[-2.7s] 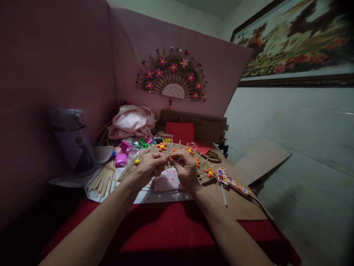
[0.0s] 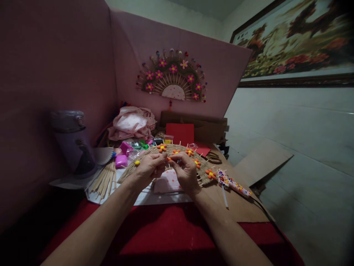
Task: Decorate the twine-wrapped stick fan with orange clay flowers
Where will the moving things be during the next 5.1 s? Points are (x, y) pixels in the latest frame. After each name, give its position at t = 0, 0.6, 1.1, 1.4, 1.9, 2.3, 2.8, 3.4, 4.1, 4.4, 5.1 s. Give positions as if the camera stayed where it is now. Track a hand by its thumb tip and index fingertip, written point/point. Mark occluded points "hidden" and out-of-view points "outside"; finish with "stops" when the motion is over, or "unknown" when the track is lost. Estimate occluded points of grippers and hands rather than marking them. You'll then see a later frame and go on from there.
orange clay petal: (169, 159) (170, 160) (169, 159) (169, 159) (168, 158) (161, 162) (156, 160) stops
left hand: (169, 155)/(161, 165) (168, 155)/(161, 165) (169, 155)/(161, 165) (169, 156)/(162, 165) (167, 153)/(163, 162) (136, 143)/(141, 141) unknown
right hand: (169, 160)/(170, 161) (169, 161)/(170, 161) (171, 160)/(170, 160) (170, 161)/(170, 160) (170, 161)/(170, 160) (162, 161)/(163, 163) (158, 160)/(159, 162) (157, 160)/(158, 162) (164, 166)/(157, 160) stops

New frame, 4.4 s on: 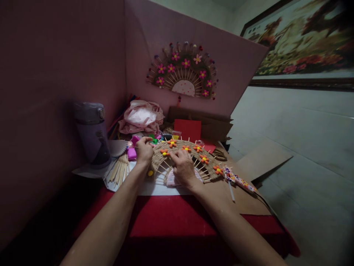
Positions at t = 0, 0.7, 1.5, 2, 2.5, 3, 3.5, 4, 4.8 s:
right hand: (174, 161)/(167, 153) (174, 161)/(167, 154) (169, 155)/(168, 153) (167, 154)/(168, 154) (170, 159)/(166, 154) (174, 162)/(169, 157) (172, 160)/(168, 155) (185, 153)/(180, 148) (186, 154)/(182, 148)

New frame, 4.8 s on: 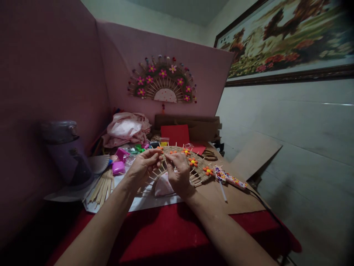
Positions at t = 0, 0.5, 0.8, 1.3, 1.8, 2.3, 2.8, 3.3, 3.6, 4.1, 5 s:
orange clay petal: (161, 152) (161, 153) (159, 154) (162, 158) (160, 154) (161, 156) (164, 159) stops
left hand: (162, 155)/(162, 153) (162, 154)/(162, 154) (160, 152)/(160, 150) (162, 155)/(164, 152) (159, 151)/(162, 154) (162, 152)/(163, 158) (165, 156)/(164, 160) (165, 154)/(164, 162) (165, 155)/(164, 163) (166, 156)/(165, 163) (165, 157)/(164, 158)
right hand: (169, 160)/(164, 155) (170, 161)/(164, 156) (168, 163)/(163, 158) (168, 163)/(163, 158) (169, 163)/(164, 158) (169, 162)/(164, 157) (166, 162)/(164, 159) (167, 162)/(165, 161) stops

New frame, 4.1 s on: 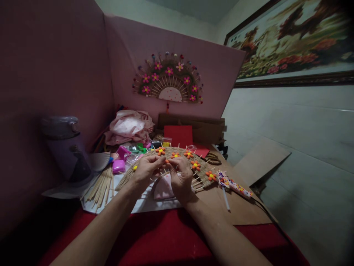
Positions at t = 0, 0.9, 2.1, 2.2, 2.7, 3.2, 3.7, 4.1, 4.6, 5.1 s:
orange clay petal: (166, 161) (165, 161) (148, 161) (147, 161) (148, 164) stops
left hand: (168, 159)/(166, 165) (166, 159)/(166, 160) (151, 158)/(150, 157) (148, 160)/(149, 159) (146, 163)/(148, 164) (147, 163)/(148, 164) (146, 163)/(148, 164) (140, 163)/(146, 160) (145, 166)/(152, 165) (143, 166)/(149, 163)

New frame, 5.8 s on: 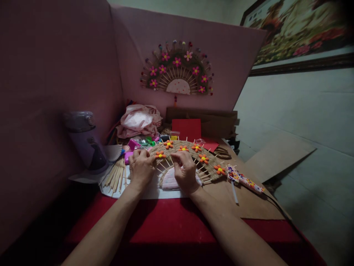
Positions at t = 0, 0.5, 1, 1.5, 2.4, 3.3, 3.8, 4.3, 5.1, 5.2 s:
left hand: (154, 160)/(156, 161) (155, 160)/(159, 158) (153, 159)/(157, 156) (152, 158)/(155, 160) (141, 151)/(140, 150) (143, 152)/(142, 152) (141, 152)/(140, 156) unknown
right hand: (174, 158)/(171, 157) (175, 158)/(170, 157) (174, 159)/(170, 158) (174, 158)/(170, 158) (169, 163)/(164, 160) (242, 178)/(241, 170) (213, 153)/(211, 154) (206, 138)/(206, 145) (167, 144)/(165, 145) (167, 144)/(165, 146)

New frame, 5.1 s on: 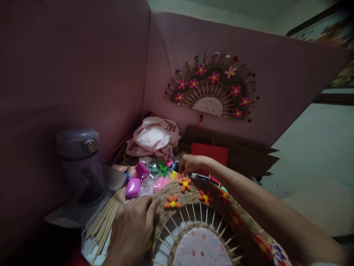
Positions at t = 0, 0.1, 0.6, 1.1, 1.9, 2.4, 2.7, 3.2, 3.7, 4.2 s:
small plastic bag of orange and yellow clay: (176, 175) (176, 175) (178, 171) (189, 153) outside (193, 260) (194, 252) (194, 254) (192, 254) (192, 249)
left hand: (157, 201)/(157, 206) (157, 201)/(157, 206) (156, 202)/(156, 206) (152, 193)/(152, 192) (191, 243)/(187, 227) (191, 239)/(188, 236) (193, 246)/(191, 240) (194, 253)/(192, 247) (196, 259)/(191, 252) (189, 248)/(186, 259)
right hand: (184, 176)/(181, 176) (183, 176)/(180, 176) (186, 173)/(188, 173) (195, 154)/(198, 157) (194, 249)/(194, 244) (186, 265)/(186, 236) (187, 256)/(188, 219) (188, 258)/(189, 219) (192, 256)/(190, 216) (198, 253)/(192, 215)

